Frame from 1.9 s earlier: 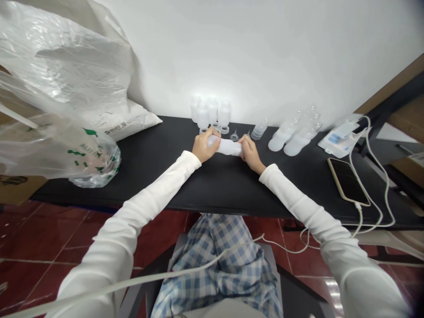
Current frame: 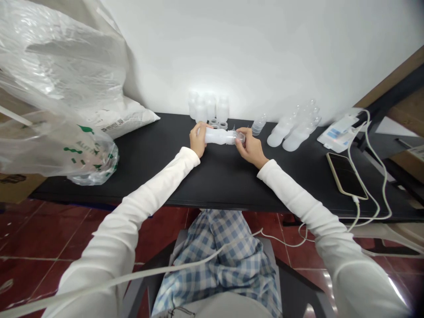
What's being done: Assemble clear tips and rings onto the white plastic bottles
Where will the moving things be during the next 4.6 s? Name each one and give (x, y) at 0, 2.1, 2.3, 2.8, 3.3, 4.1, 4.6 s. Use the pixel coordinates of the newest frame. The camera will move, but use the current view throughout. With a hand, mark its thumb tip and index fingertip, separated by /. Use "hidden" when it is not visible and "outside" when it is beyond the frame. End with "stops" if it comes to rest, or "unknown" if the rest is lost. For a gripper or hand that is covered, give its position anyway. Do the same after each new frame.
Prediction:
white plastic bottle with clear cap: (221, 137) (222, 141) (224, 143) (220, 141) (219, 143) (225, 134) (247, 134)
left hand: (206, 122)/(212, 131) (209, 130)/(213, 133) (215, 136)/(216, 135) (205, 123)/(211, 135) (204, 125)/(211, 134) (213, 127)/(215, 128) (224, 141)/(226, 135)
right hand: (233, 139)/(235, 133) (233, 132)/(238, 146) (232, 131)/(240, 147) (224, 151)/(228, 139) (226, 147)/(232, 147) unknown

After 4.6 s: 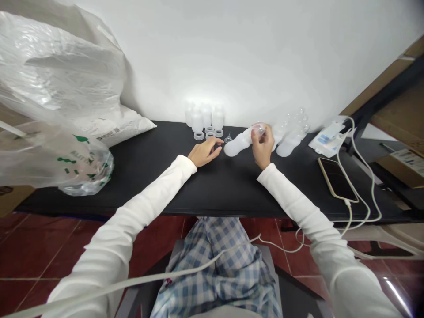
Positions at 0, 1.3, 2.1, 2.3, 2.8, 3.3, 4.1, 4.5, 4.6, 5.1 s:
white plastic bottle with clear cap: (241, 141) (263, 140) (267, 136) stops
white plastic ring: (199, 136) (199, 136) (202, 136) (202, 138) (220, 140) (227, 147) stops
clear pointed tip: hidden (236, 149) (235, 150) (236, 151) (223, 150) (229, 145) stops
left hand: (220, 148)/(221, 142) (204, 144)/(199, 129) (203, 144)/(202, 137) (203, 142)/(202, 139) (217, 135)/(218, 138) (227, 144)/(229, 142) (228, 150)/(222, 144) stops
right hand: (253, 128)/(252, 128) (263, 126)/(271, 113) (233, 150)/(231, 150) (232, 154)/(232, 151) (224, 150)/(218, 148) (227, 144)/(233, 137) (223, 149)/(229, 145) stops

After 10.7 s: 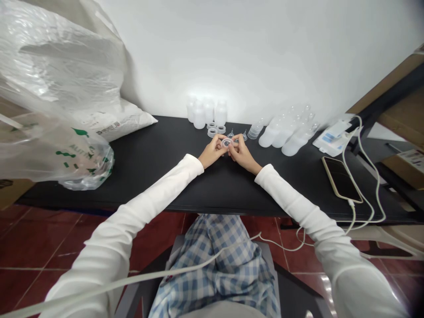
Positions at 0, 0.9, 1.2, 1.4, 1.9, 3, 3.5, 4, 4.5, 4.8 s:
clear pointed tip: (227, 143) (227, 145) (227, 145) (227, 145) (227, 146) (226, 143) (229, 143) (237, 143) (234, 142) (233, 139)
left hand: (229, 148)/(226, 142) (228, 150)/(227, 143) (226, 149)/(225, 142) (228, 149)/(226, 142) (230, 143)/(226, 142) (229, 143)/(225, 139) (228, 143)/(225, 139) (217, 136)/(214, 129) (206, 123)/(194, 118) (203, 129)/(196, 120)
right hand: (226, 144)/(232, 143) (225, 144)/(231, 144) (224, 146)/(231, 145) (224, 145)/(232, 144) (228, 143)/(233, 144) (227, 145)/(234, 140) (231, 139)/(232, 143) (239, 134)/(238, 143) (234, 137)/(234, 142) (231, 142)/(234, 134)

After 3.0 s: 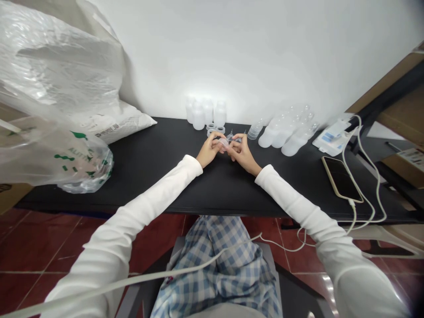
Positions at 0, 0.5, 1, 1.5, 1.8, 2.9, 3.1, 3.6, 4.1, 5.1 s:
white plastic bottle: (198, 117) (198, 117) (198, 117) (199, 116) (198, 122) (209, 143) (210, 143) (212, 143) (216, 145) (223, 146)
white plastic ring: (224, 143) (227, 145) (232, 144) (230, 144) (228, 140) (227, 141) (228, 141) (229, 143) (232, 145) (237, 146)
clear pointed tip: (225, 144) (229, 143) (236, 144) (234, 143) (233, 140) (233, 141) (234, 141) (236, 143) (237, 144) hidden
left hand: (228, 144)/(225, 140) (228, 144)/(225, 140) (217, 136)/(213, 130) (205, 124)/(194, 119) (203, 130)/(195, 121) (207, 127)/(210, 144) (209, 126)/(212, 141) (210, 129)/(211, 140) (218, 136)/(215, 140) (222, 152)/(225, 141)
right hand: (226, 146)/(234, 141) (231, 140)/(232, 144) (238, 134)/(238, 144) (234, 138)/(234, 143) (230, 143)/(234, 135) (233, 145)/(230, 144) (234, 143)/(230, 137) (230, 149)/(228, 139) (233, 145)/(235, 136) (236, 137)/(237, 149)

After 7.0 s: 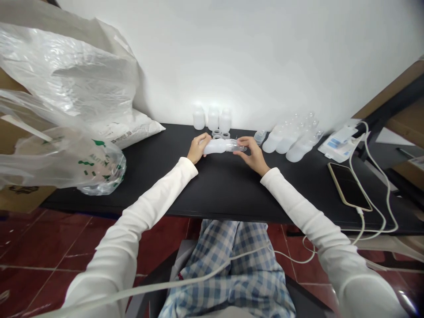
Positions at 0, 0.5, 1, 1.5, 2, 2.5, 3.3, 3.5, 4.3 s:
white plastic bottle: (216, 147) (213, 151) (225, 155) (224, 153) (250, 153) (280, 156) (283, 152) (287, 152) (287, 152)
white plastic ring: (231, 145) (227, 151) (239, 156) (238, 153) (260, 141) hidden hidden hidden hidden
clear plastic cap: (241, 146) (236, 152) (245, 147) (256, 142) (268, 136) (287, 139) hidden hidden hidden
white plastic ring: (217, 140) (217, 140) (217, 140) (217, 140) (217, 140) (218, 141) (218, 145) (223, 150) (226, 145)
clear pointed tip: (242, 147) (242, 147) (242, 147) (242, 147) (242, 147) (242, 147) (242, 147) (242, 148) (230, 149)
left hand: (213, 136)/(211, 144) (214, 137)/(212, 146) (225, 151)/(220, 150) (221, 137)/(220, 148) (238, 166)/(242, 150) (221, 152)/(223, 140) (222, 149)/(219, 145) (225, 146)/(222, 146) (226, 135)/(225, 142)
right hand: (233, 152)/(236, 146) (230, 160)/(228, 151) (237, 142)/(240, 157) (238, 145)/(243, 151) (260, 131)/(263, 133) (281, 133)/(281, 134) (275, 138)/(276, 135) (244, 151)/(240, 147) (231, 148)/(231, 146)

